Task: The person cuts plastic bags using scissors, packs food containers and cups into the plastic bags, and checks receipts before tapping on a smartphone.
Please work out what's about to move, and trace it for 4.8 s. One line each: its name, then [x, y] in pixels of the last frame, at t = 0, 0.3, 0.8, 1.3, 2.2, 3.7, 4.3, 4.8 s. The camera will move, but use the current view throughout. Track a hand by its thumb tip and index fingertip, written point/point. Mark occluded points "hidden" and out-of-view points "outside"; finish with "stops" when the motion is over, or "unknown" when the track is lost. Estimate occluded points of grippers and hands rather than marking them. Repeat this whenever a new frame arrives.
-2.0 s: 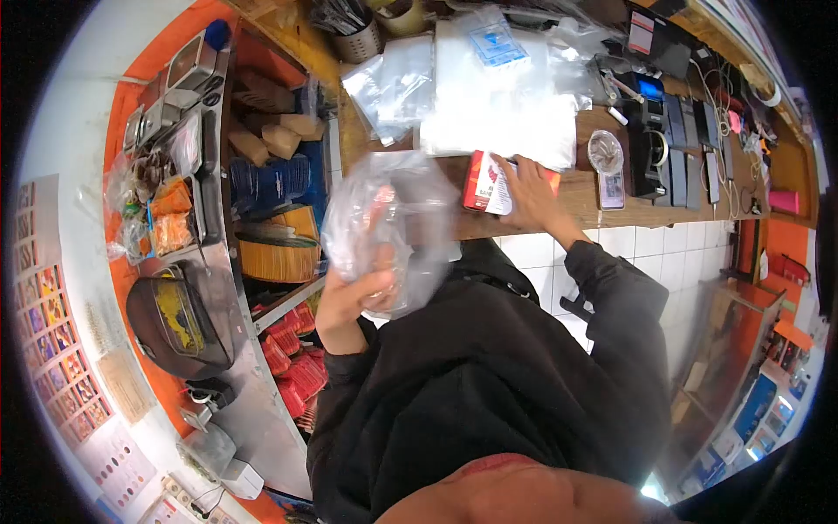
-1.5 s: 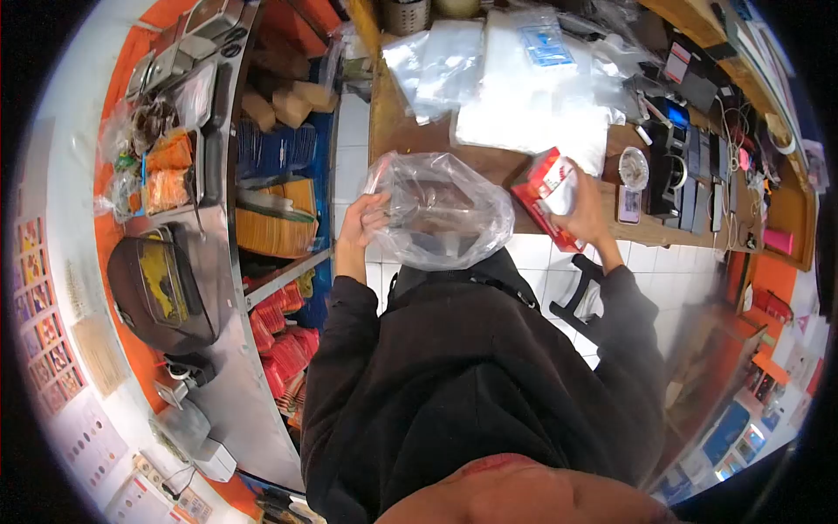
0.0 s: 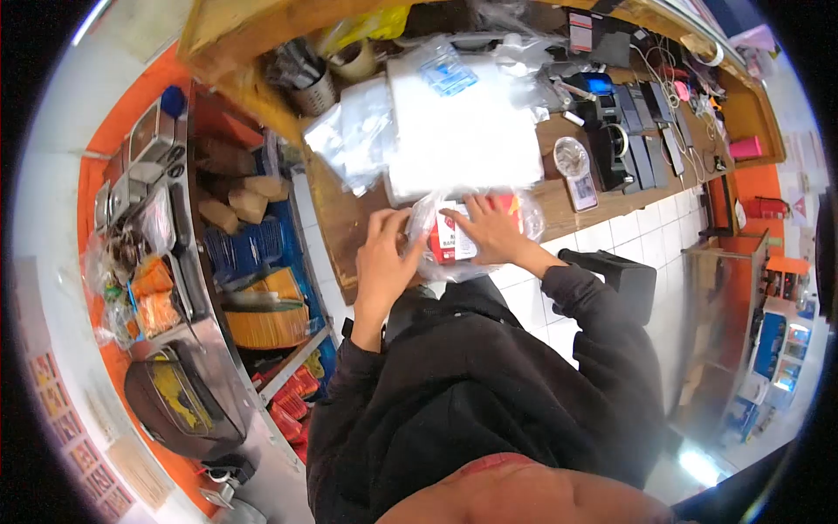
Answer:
clear plastic carrier bag: [471, 236] [482, 229] [526, 198] [526, 198] [471, 225] [457, 231] [474, 227] [485, 268]
red food box with receipt: [471, 228] [480, 224] [521, 200] [521, 200] [472, 230] [465, 226] [476, 227] [488, 263]
left hand: [422, 238]/[408, 217] [525, 102]/[521, 99] [517, 89]/[516, 88] [515, 76]/[512, 75] [436, 241]/[413, 221] [406, 234]/[402, 227] [397, 231]/[395, 210] [419, 307]/[412, 302]
right hand: [469, 259]/[448, 208] [478, 261]/[456, 199] [569, 73]/[560, 63] [531, 79]/[529, 69] [491, 198]/[489, 185] [479, 218]/[472, 211] [563, 225]/[571, 218] [622, 241]/[629, 245]

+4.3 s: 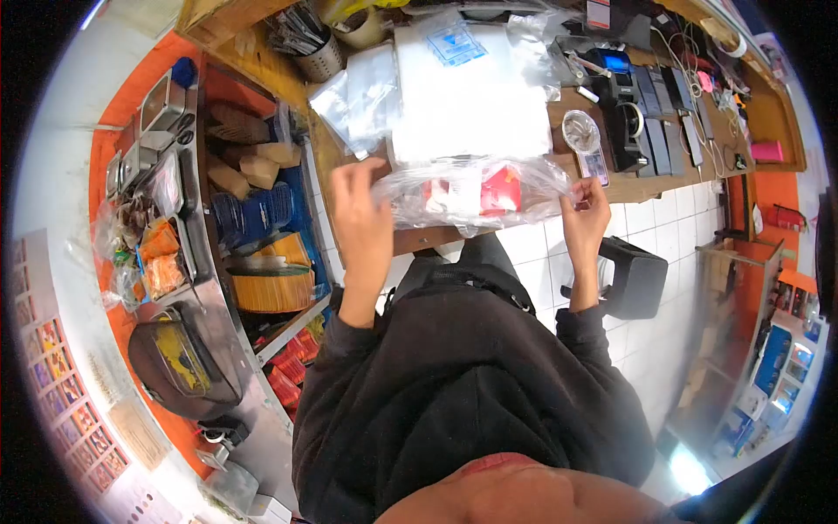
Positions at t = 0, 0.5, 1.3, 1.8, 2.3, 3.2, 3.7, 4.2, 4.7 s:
clear plastic carrier bag: [471, 194] [479, 235] [496, 223] [503, 211] [497, 220] [490, 211] [461, 203] [420, 194] [409, 209]
red food box with receipt: [474, 194] [481, 230] [498, 230] [490, 208] [487, 200] [498, 182] [444, 178] [419, 182] [417, 197]
left hand: [384, 189]/[381, 168] [400, 267]/[393, 262] [466, 244]/[481, 221] [477, 227]/[483, 204] [497, 230]/[497, 214] [510, 193]/[505, 171] [465, 189]/[468, 176] [417, 205]/[410, 186] [369, 221]/[353, 209]
right hand: [565, 197]/[574, 191] [625, 218]/[633, 223] [539, 234]/[536, 203] [570, 256]/[600, 203] [526, 229]/[517, 191] [581, 53]/[580, 55] [436, 37]/[434, 36] [301, 34]/[300, 28] [401, 13]/[394, 8]

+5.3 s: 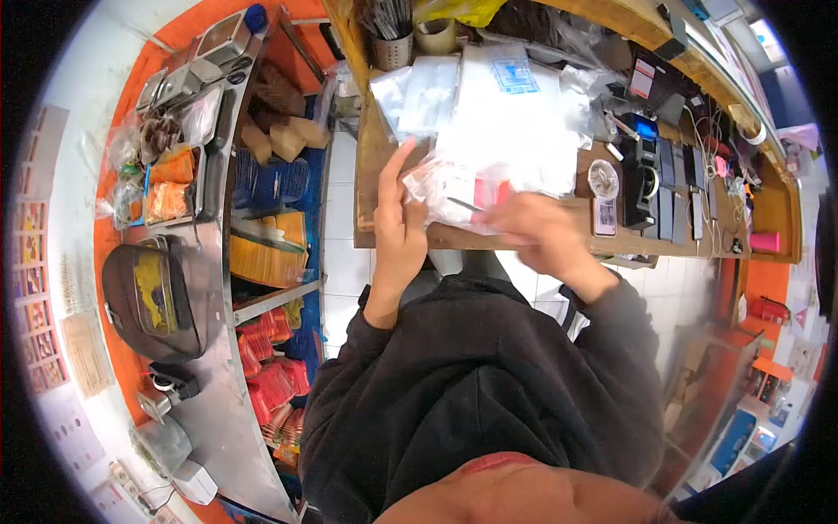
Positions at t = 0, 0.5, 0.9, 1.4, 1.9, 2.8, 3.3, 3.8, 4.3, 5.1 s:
clear plastic carrier bag: [452, 194] [428, 198] [453, 193] [430, 197] [465, 196] [458, 176] [476, 189] [492, 194] [505, 196] [512, 208]
red food box with receipt: [474, 193] [469, 189] [465, 186] [466, 189] [467, 193] [477, 183] [474, 184] [493, 192] [510, 203] [537, 199]
thin black stick utensil: [466, 206] [503, 212] [545, 220] [488, 191] [459, 177] hidden hidden hidden hidden hidden
left hand: [413, 195]/[410, 146] [408, 213]/[380, 164] [424, 221]/[390, 147] [416, 218]/[332, 170] [403, 205]/[335, 157] [445, 201]/[419, 126] [478, 195]/[471, 178] [495, 206]/[495, 188] [503, 226]/[495, 219] [536, 221]/[535, 213]
right hand: [487, 235]/[489, 220] [456, 200]/[451, 189] [685, 285]/[676, 266] [450, 196]/[445, 189] [581, 207]/[598, 185] [485, 165]/[509, 155] [480, 164]/[500, 164] [503, 204]/[510, 170] [498, 217]/[500, 180] [505, 212]/[503, 190]

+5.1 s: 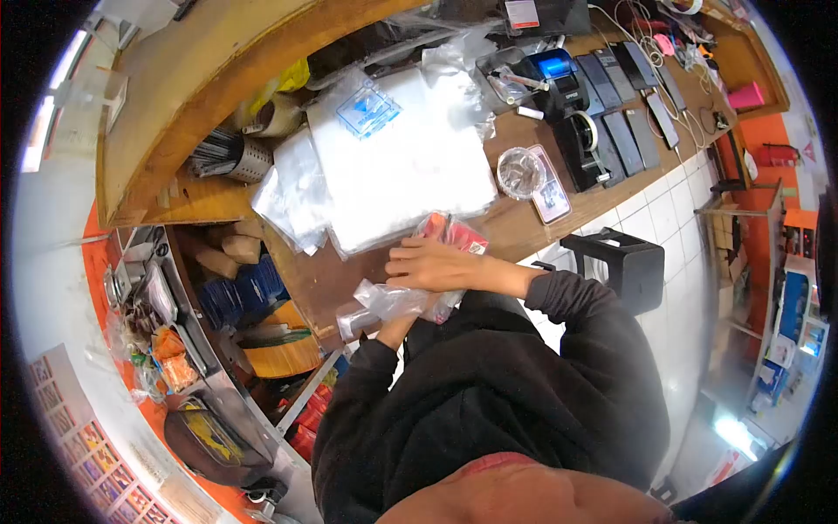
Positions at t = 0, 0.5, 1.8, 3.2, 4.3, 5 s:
clear plastic carrier bag: [419, 282] [397, 274] [351, 291] [375, 267] [376, 284] [385, 285]
red food box with receipt: [443, 255] [417, 255] [377, 293] [401, 274] [399, 288] [403, 284]
left hand: [457, 272]/[452, 262] [408, 278]/[409, 286] [354, 275]/[359, 272] [366, 278]/[367, 277] [383, 289]/[377, 284] [390, 293]/[385, 281]
right hand: [408, 299]/[394, 280] [502, 86]/[501, 86] [364, 278]/[361, 276] [387, 289]/[383, 291] [393, 290]/[394, 285] [395, 287]/[397, 284]

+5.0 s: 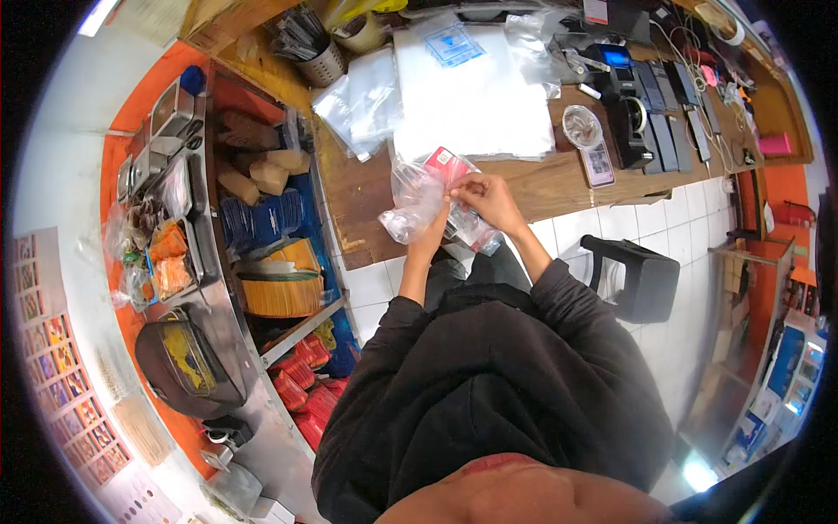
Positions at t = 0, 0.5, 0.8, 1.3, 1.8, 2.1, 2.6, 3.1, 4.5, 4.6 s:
clear plastic carrier bag: [436, 203] [459, 205] [446, 214] stops
pack of small plastic bags with blue label: [450, 42] [450, 42] [450, 42] [450, 42] [450, 42] [448, 45] [445, 58] [391, 150] [361, 102] [360, 109]
stack of small clear plastic bags: [359, 105] [359, 105] [359, 105] [364, 94] [352, 92] [350, 97] [322, 85] [322, 85] [322, 85] hidden
red and white card: [596, 12] [596, 12] [596, 12] [593, 4] [578, 5] hidden hidden hidden [509, 109] [506, 103]
left hand: [448, 200]/[442, 191] [452, 216]/[443, 192] [369, 124]/[359, 113] [376, 107]/[353, 110] [348, 111]/[331, 113] [363, 129]/[336, 115] [382, 130]/[388, 126] [336, 122]/[380, 95] [348, 79]/[336, 75] [398, 119]/[414, 109]
right hand: [456, 193]/[457, 192] [488, 127]/[487, 127] [611, 25]/[612, 19] [600, 26]/[599, 19] [569, 11]/[567, 3] [459, 50]/[464, 27] [453, 49]/[463, 45] [427, 166]/[422, 154] [523, 94]/[515, 100] [524, 91]/[521, 94]

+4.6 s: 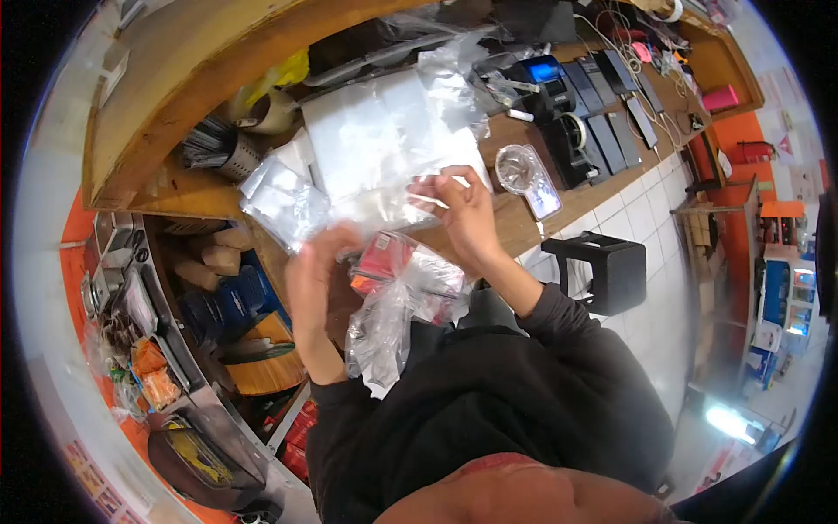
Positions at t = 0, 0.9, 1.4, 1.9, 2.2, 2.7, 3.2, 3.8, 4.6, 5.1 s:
small clear plastic bag: [386, 203] [569, 279] [582, 277] [584, 257] [607, 261] [631, 289] [632, 299] [634, 262] [643, 271] [662, 253]
left hand: [318, 245]/[334, 219] [564, 273]/[567, 292] [583, 268]/[580, 265] [592, 259]/[584, 246] [578, 273]/[586, 268] [615, 294]/[608, 289] [630, 271]/[611, 274] [643, 260]/[636, 269] [643, 264]/[631, 264] [670, 242]/[660, 227]
right hand: [445, 174]/[442, 175] [560, 256]/[561, 261] [595, 275]/[594, 272] [594, 270]/[591, 264] [619, 241]/[612, 234] [631, 293]/[629, 276] [646, 295]/[638, 284] [631, 264]/[638, 248] [652, 263]/[652, 254] [666, 253]/[659, 241]

